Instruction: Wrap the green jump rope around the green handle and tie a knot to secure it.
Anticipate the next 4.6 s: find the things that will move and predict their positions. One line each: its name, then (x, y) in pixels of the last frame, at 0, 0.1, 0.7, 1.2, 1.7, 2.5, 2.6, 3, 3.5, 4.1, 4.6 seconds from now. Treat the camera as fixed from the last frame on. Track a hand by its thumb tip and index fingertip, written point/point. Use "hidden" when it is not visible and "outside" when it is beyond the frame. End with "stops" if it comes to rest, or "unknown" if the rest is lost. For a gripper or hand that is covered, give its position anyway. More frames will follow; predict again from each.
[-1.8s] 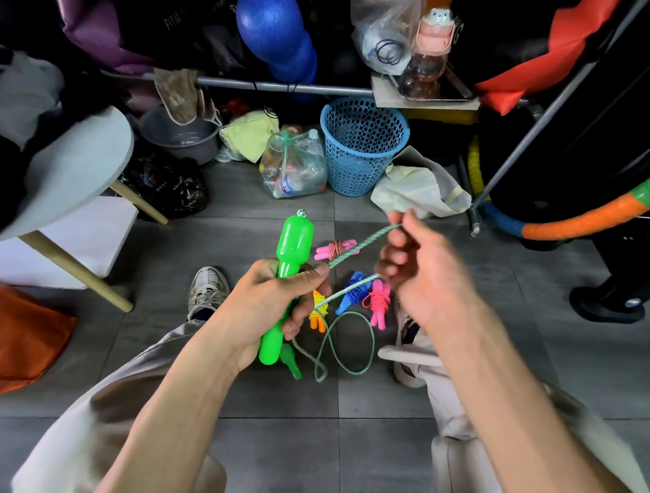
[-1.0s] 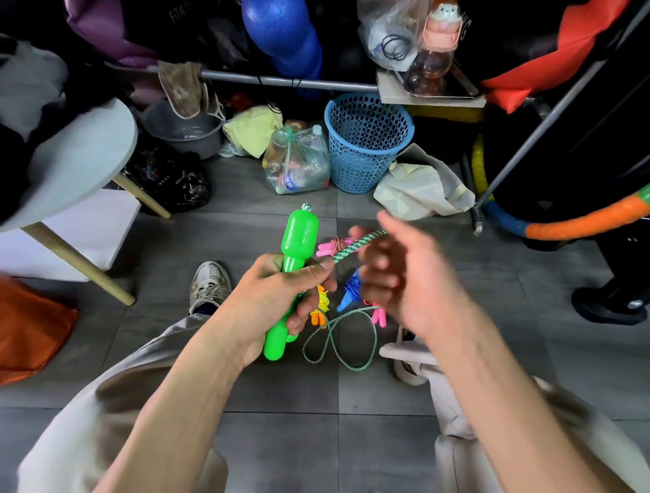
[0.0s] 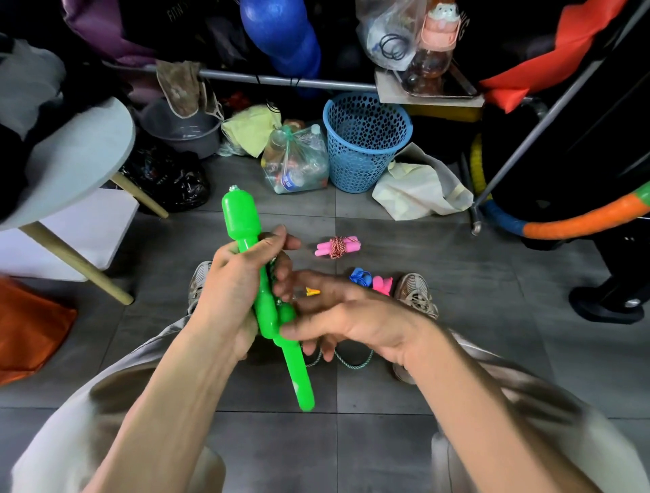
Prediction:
green jump rope: (267, 303) (287, 310) (316, 284) (345, 275) (359, 273) (346, 269) (347, 267) (342, 270) (311, 257) (318, 309) (344, 344)
left hand: (288, 231)/(299, 247) (290, 235)/(297, 250) (355, 283)/(344, 308) (362, 300)/(369, 298) (370, 313)/(392, 290) (353, 296)/(370, 292) (359, 297)/(369, 291) (367, 288)/(359, 310) (331, 265)/(338, 284) (316, 314)/(307, 298) (346, 352)/(318, 356)
right hand: (284, 336)/(273, 309) (279, 333)/(278, 316) (319, 246)/(305, 251) (354, 228)/(330, 216) (371, 233)/(347, 188) (357, 218)/(337, 206) (357, 217)/(340, 202) (343, 231)/(326, 209) (354, 247)/(344, 252) (334, 302)/(346, 305) (335, 332)/(344, 316)

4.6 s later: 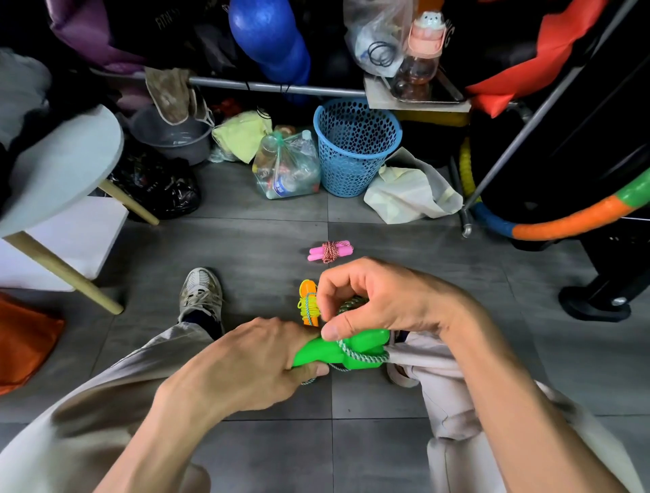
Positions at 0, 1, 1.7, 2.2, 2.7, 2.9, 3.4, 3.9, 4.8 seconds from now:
green jump rope: (335, 350) (333, 284) (317, 269) (288, 256) (311, 283) (332, 301) (359, 351) (317, 280) (329, 250)
left hand: (337, 358)/(309, 362) (334, 308)/(331, 255) (338, 304)/(344, 273) (301, 275)/(298, 262) (310, 303)/(295, 293) (329, 314)/(310, 307) (358, 377)/(326, 375) (331, 310)/(331, 328) (316, 314)/(302, 297)
right hand: (325, 338)/(334, 322) (363, 209)/(339, 241) (328, 252)/(331, 243) (309, 274)/(321, 297) (348, 295)/(328, 277) (358, 293)/(340, 273) (365, 316)/(341, 306) (337, 270)/(298, 268) (299, 255)/(302, 275)

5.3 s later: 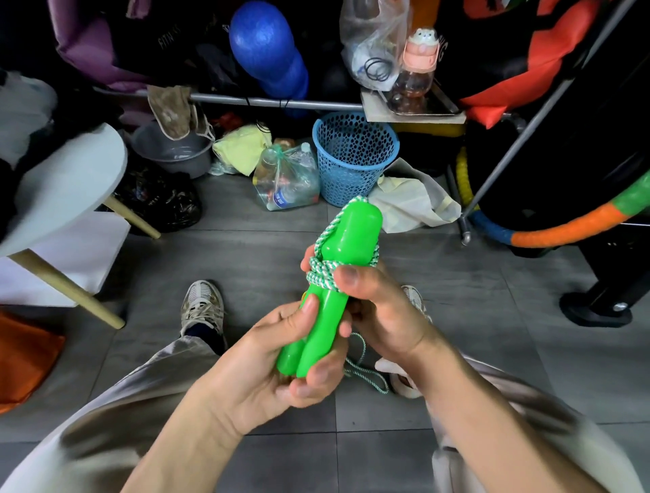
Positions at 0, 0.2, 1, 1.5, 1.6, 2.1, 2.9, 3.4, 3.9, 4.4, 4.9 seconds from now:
green jump rope: (329, 276) (332, 275) (309, 258) (332, 272) (328, 277) (334, 279) (315, 258) (322, 252) (332, 267) (324, 257) (340, 248)
left hand: (328, 294)/(352, 328) (338, 295)/(353, 329) (323, 291)/(293, 300) (329, 313)/(319, 307) (343, 315)/(330, 316) (331, 295)/(348, 331) (308, 317)/(292, 313) (326, 300)/(327, 297) (325, 293)/(333, 331) (300, 305)/(291, 298) (352, 320)/(324, 294)
right hand: (326, 292)/(300, 284) (330, 265)/(305, 271) (308, 247)/(320, 296) (322, 257)/(317, 278) (316, 259)/(313, 288) (338, 274)/(307, 282) (311, 266)/(318, 298) (313, 261)/(310, 295) (322, 282)/(336, 314) (310, 272)/(319, 296) (318, 259)/(314, 282)

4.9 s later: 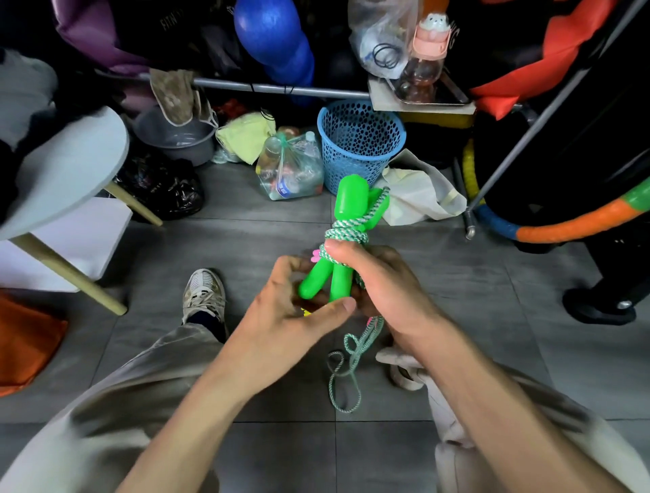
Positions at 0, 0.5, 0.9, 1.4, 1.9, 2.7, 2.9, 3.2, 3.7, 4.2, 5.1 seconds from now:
green jump rope: (345, 237) (331, 262) (349, 266) (333, 248) (347, 263) (347, 261) (341, 253) (329, 250) (328, 255) (320, 256) (333, 275)
left hand: (355, 310)/(327, 284) (347, 320)/(349, 334) (346, 305)/(364, 329) (332, 281)/(313, 299) (325, 314)/(315, 301) (345, 298)/(368, 313) (341, 285)/(359, 306) (334, 281)/(346, 306) (333, 289)/(309, 293) (319, 282)/(296, 287) (313, 309)/(310, 293)
right hand: (323, 248)/(317, 272) (320, 273)/(313, 306) (345, 286)/(329, 291) (322, 264)/(348, 297) (335, 242)/(339, 270) (364, 249)/(333, 274) (357, 234)/(337, 279) (335, 237)/(335, 286) (321, 254)/(346, 291) (338, 298)/(362, 313) (333, 313)/(377, 321)

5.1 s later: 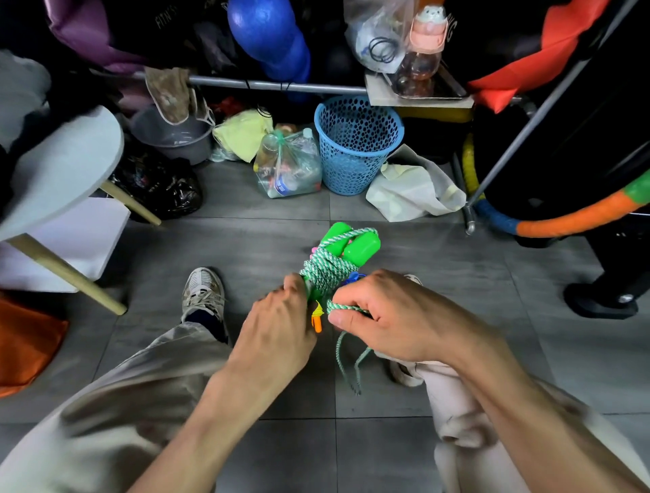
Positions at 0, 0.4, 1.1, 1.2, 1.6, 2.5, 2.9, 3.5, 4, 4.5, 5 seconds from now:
green jump rope: (327, 272) (364, 329) (373, 351) (366, 356) (354, 332) (368, 362) (382, 347) (288, 247) (289, 247) (349, 331) (371, 365)
left hand: (308, 307)/(305, 291) (330, 350)/(332, 328) (331, 356)/(329, 349) (326, 354)/(325, 347) (309, 338)/(317, 323) (337, 368)/(336, 344) (344, 350)/(328, 342) (283, 280)/(265, 281) (287, 276)/(269, 282) (328, 345)/(319, 325) (338, 376)/(321, 362)
right hand: (327, 310)/(371, 318) (333, 317)/(340, 304) (363, 330)/(369, 328) (363, 334)/(368, 332) (377, 321)/(377, 317) (348, 305)/(351, 303) (351, 295)/(338, 296) (303, 273)/(315, 296) (319, 290)/(332, 299) (360, 286)/(351, 289) (362, 287)/(366, 304)

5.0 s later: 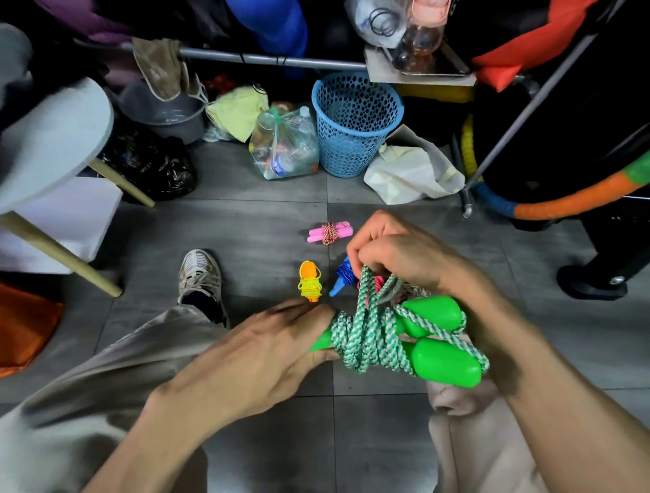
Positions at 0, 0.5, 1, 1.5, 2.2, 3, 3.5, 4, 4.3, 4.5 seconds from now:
green jump rope: (374, 338) (293, 233) (303, 264) (355, 324) (324, 256) (312, 243) (302, 237) (307, 251) (292, 259) (295, 255)
left hand: (341, 349)/(324, 337) (290, 267)/(278, 270) (290, 288)/(274, 284) (332, 348)/(307, 342) (325, 308)/(329, 321) (306, 275)/(291, 287) (279, 285)/(259, 238) (326, 291)/(309, 266) (321, 300)/(314, 274) (324, 293)/(313, 273)
right hand: (364, 263)/(369, 279) (314, 242)/(316, 264) (312, 272)/(348, 283) (319, 246)/(375, 271) (342, 224)/(358, 239) (341, 249)/(343, 260) (312, 231)/(327, 255) (293, 230)/(305, 236) (285, 254)/(297, 241) (310, 258)/(315, 264)

